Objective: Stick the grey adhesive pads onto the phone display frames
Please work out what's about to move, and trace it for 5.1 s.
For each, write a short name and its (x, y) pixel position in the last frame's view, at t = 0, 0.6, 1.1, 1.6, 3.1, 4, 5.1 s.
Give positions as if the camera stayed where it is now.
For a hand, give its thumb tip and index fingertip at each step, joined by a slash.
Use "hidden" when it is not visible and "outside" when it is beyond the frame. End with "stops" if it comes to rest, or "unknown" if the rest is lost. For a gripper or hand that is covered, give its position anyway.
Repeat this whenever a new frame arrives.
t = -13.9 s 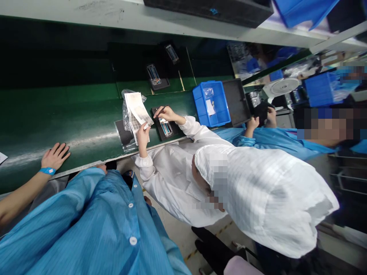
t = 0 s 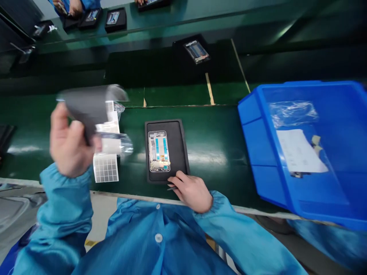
black tweezers: (173, 188) (215, 188) (206, 144) (162, 131) (165, 136) (160, 157) (160, 155)
black adhesive sheet on clear film: (92, 111) (128, 127) (126, 133) (137, 138) (139, 137) (141, 144) (140, 141)
black tray with phone display frame: (166, 150) (177, 154) (177, 162) (171, 163) (167, 160) stops
left hand: (83, 122)/(73, 103) (123, 133)/(119, 127) (119, 138)/(114, 128) (133, 146)/(129, 137) (135, 147)/(131, 136) (133, 148)/(130, 142) (134, 147)/(131, 138)
right hand: (173, 183)/(170, 181) (205, 180)/(213, 184) (207, 148)/(205, 142) (164, 131)/(156, 130) (151, 139)/(156, 136) (146, 156)/(149, 152) (147, 155)/(149, 151)

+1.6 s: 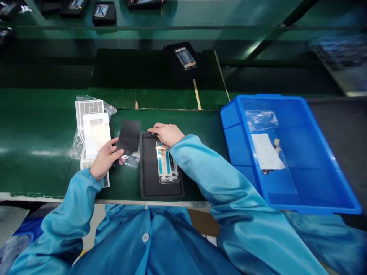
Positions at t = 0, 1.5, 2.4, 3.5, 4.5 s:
black tweezers: (154, 134) (159, 140) (156, 162) stops
black adhesive sheet on clear film: (128, 141) (132, 140) (134, 148) (134, 145) (133, 143)
left hand: (126, 150)/(121, 139) (128, 151)/(124, 140) (128, 153)/(124, 147) (129, 152)/(125, 143) (127, 153)/(123, 143)
right hand: (156, 134)/(148, 132) (146, 143)/(150, 139) (141, 162)/(145, 158) stops

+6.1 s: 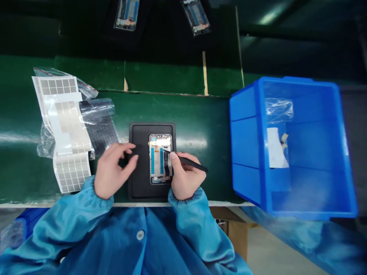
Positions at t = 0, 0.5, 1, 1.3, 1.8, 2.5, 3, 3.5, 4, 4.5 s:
black tweezers: (186, 161) (186, 165) (164, 160) (135, 149) (170, 139) (216, 154) (198, 152) (136, 149) (130, 153) (137, 151)
black adhesive sheet on clear film: (100, 126) (100, 126) (100, 126) (100, 126) (101, 128) (104, 138) (103, 139) (105, 130) (108, 130) (108, 129)
left hand: (135, 157)/(135, 146) (137, 158)/(139, 153) (120, 165)/(122, 160) (107, 161)/(107, 152) (100, 150)/(108, 140) (99, 160)/(105, 161) (83, 117)/(88, 114) (106, 145)/(109, 140) (108, 155)/(116, 148) (109, 158)/(118, 151)
right hand: (172, 153)/(175, 154) (171, 160)/(175, 160) (145, 157)/(148, 156) (122, 147)/(124, 147) (149, 135)/(156, 133) (195, 147)/(200, 145) (174, 145)/(180, 143) (122, 149)/(126, 147) (121, 150)/(122, 151) (125, 149)/(127, 147)

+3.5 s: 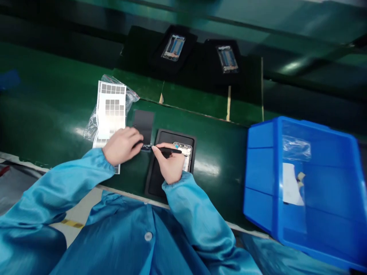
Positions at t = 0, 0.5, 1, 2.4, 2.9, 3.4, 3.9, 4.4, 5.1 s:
black tweezers: (165, 150) (159, 152) (166, 151) (135, 145) (126, 155) (133, 145) (152, 158) (178, 170) (173, 170)
short white sheet of grey adhesive pads: (112, 116) (112, 116) (112, 116) (112, 121) (84, 99) (100, 143) (121, 166) (130, 163) (134, 158)
left hand: (141, 140)/(142, 137) (136, 150)/(143, 146) (136, 153)/(144, 149) (109, 126)/(100, 123) (77, 104)/(78, 103) (93, 141)/(92, 139) (127, 158)/(126, 138) (133, 159)/(131, 147) (136, 160)/(135, 150)
right hand: (154, 147)/(156, 146) (152, 148)/(152, 149) (156, 147)/(158, 147) (123, 148)/(125, 145) (124, 158)/(120, 156) (121, 141)/(120, 141) (135, 155)/(134, 159) (162, 168)/(162, 166) (154, 165)/(159, 163)

